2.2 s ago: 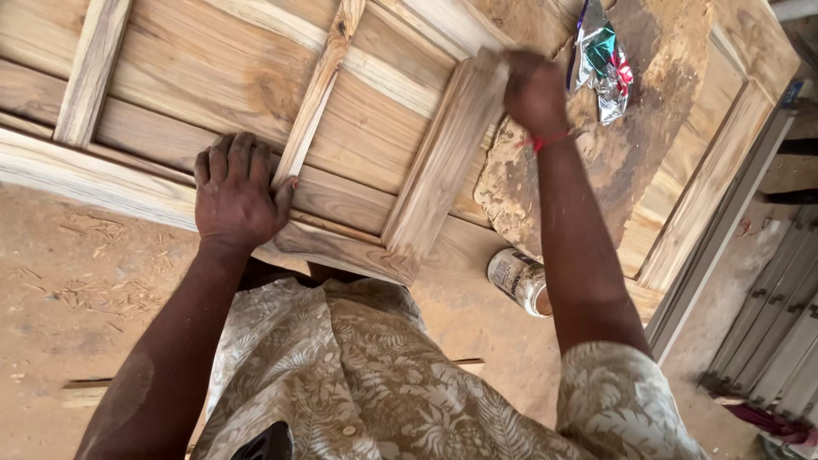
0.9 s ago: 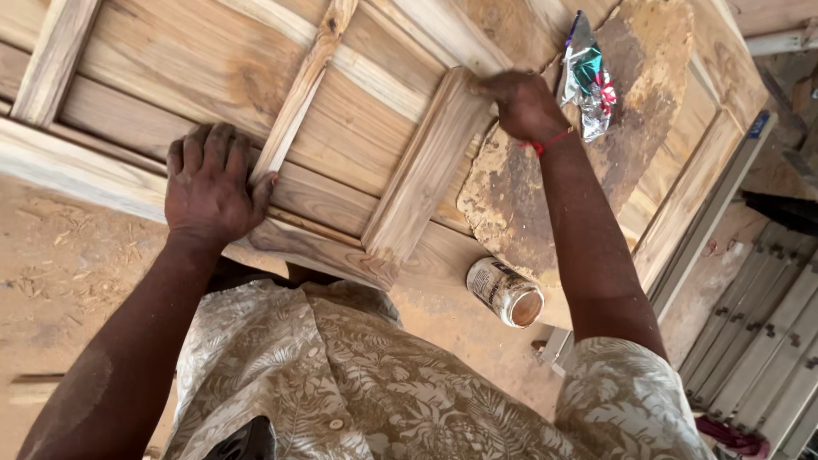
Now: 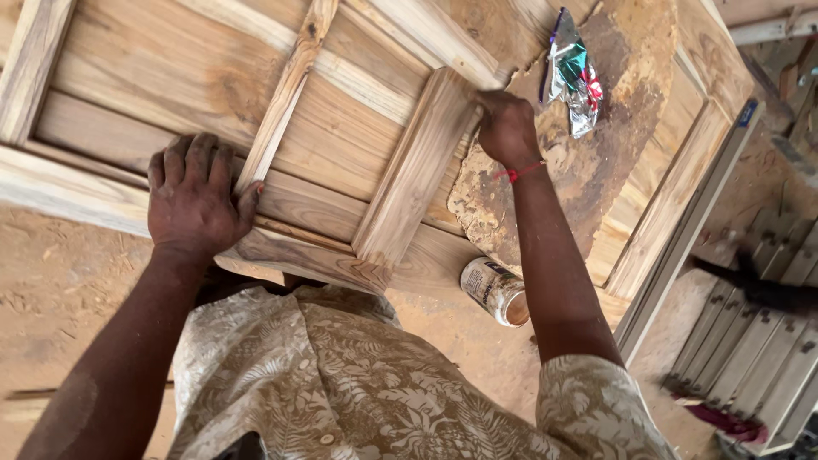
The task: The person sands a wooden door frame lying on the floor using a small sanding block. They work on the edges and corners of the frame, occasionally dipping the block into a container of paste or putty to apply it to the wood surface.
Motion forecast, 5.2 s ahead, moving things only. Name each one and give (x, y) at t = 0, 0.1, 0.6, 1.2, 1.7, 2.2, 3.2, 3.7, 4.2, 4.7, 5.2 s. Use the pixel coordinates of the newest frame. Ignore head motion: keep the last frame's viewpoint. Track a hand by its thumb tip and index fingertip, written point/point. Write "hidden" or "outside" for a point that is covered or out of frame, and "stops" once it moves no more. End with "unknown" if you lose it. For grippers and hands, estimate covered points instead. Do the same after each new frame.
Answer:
small metal putty scraper: (476, 97) (475, 96) (488, 73) (462, 55) (412, 148) (357, 212) (363, 220) (336, 169) (254, 222) (243, 222) (273, 272)
left hand: (256, 186)/(224, 148) (256, 186)/(225, 149) (256, 187)/(225, 150) (255, 192)/(224, 156) (265, 227)/(240, 195) (376, 259)/(374, 247) (362, 252)/(361, 245) (342, 202)/(327, 204) (268, 252)/(254, 260) (257, 252)/(247, 250) (281, 292)/(272, 287)
right hand: (490, 103)/(473, 91) (493, 96)/(475, 85) (505, 70)/(491, 53) (465, 66)/(466, 47) (444, 148)/(426, 116) (393, 232)/(394, 200) (411, 279)/(405, 247) (426, 152)/(482, 136) (423, 144)/(477, 146) (441, 159)/(482, 141) (435, 133)/(485, 126)

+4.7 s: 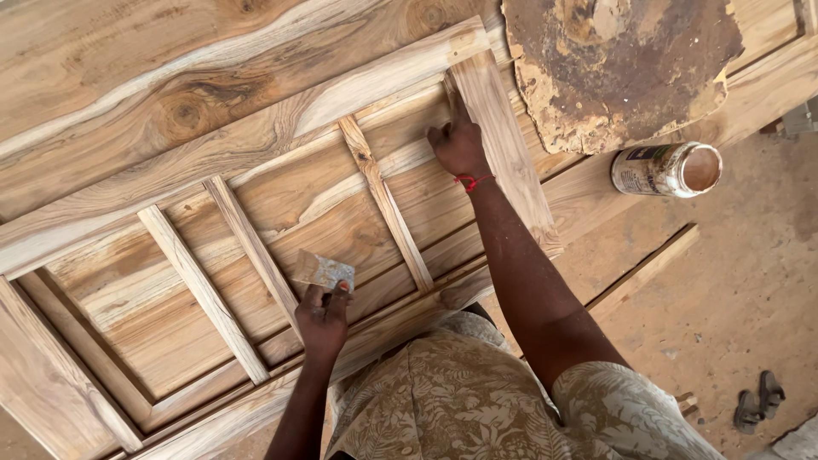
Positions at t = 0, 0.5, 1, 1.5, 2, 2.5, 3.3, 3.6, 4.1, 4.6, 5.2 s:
small metal putty scraper: (325, 272) (366, 292) (367, 289) (370, 289) (355, 267) (358, 265) (285, 158) (229, 61) (236, 56) (236, 52) (232, 47)
left hand: (343, 286)/(341, 287) (377, 302)/(373, 301) (378, 300)/(376, 295) (380, 300)/(376, 294) (367, 284)/(365, 276) (371, 286)/(371, 278) (306, 179)/(299, 187) (254, 80)/(249, 75) (255, 80)/(249, 77) (254, 77)/(248, 70) (251, 73)/(245, 66)
right hand: (430, 129)/(455, 84) (424, 109)/(458, 66) (430, 115)/(468, 76) (430, 100)/(464, 61) (419, 199)/(414, 163) (375, 309)/(363, 250) (422, 183)/(433, 129) (406, 130)/(452, 90) (412, 119)/(430, 73) (406, 121)/(441, 79) (408, 105)/(438, 71)

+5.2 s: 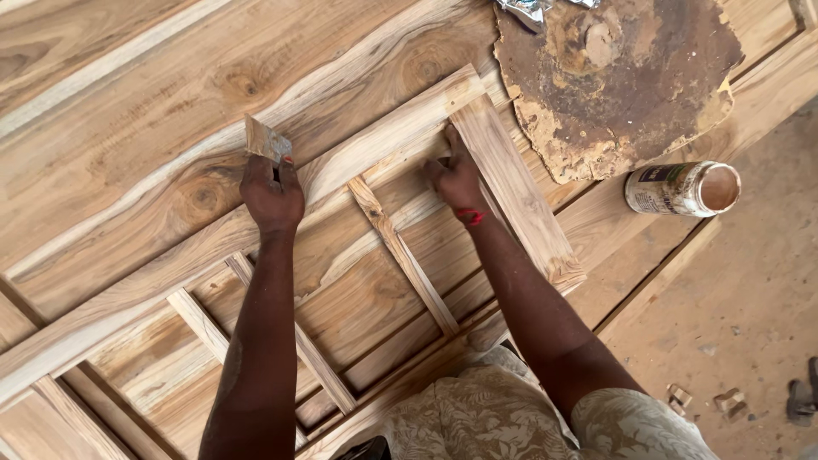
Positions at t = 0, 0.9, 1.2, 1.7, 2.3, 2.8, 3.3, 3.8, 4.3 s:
small metal putty scraper: (267, 141) (263, 150) (251, 159) (293, 195) (339, 232) (453, 307) (457, 316) (386, 328) (371, 338)
left hand: (286, 160)/(279, 155) (281, 165)/(274, 173) (270, 175)/(263, 182) (291, 196)/(283, 196) (351, 249)/(346, 242) (467, 334)/(465, 328) (467, 340)/(463, 326) (403, 344)/(404, 338) (392, 355)/(384, 343)
right hand: (427, 162)/(450, 126) (414, 165)/(434, 120) (401, 209)/(384, 175) (478, 245)/(464, 220) (516, 295)/(511, 264) (474, 342)/(459, 290) (488, 344)/(466, 309) (511, 281)/(480, 266) (495, 292)/(468, 284)

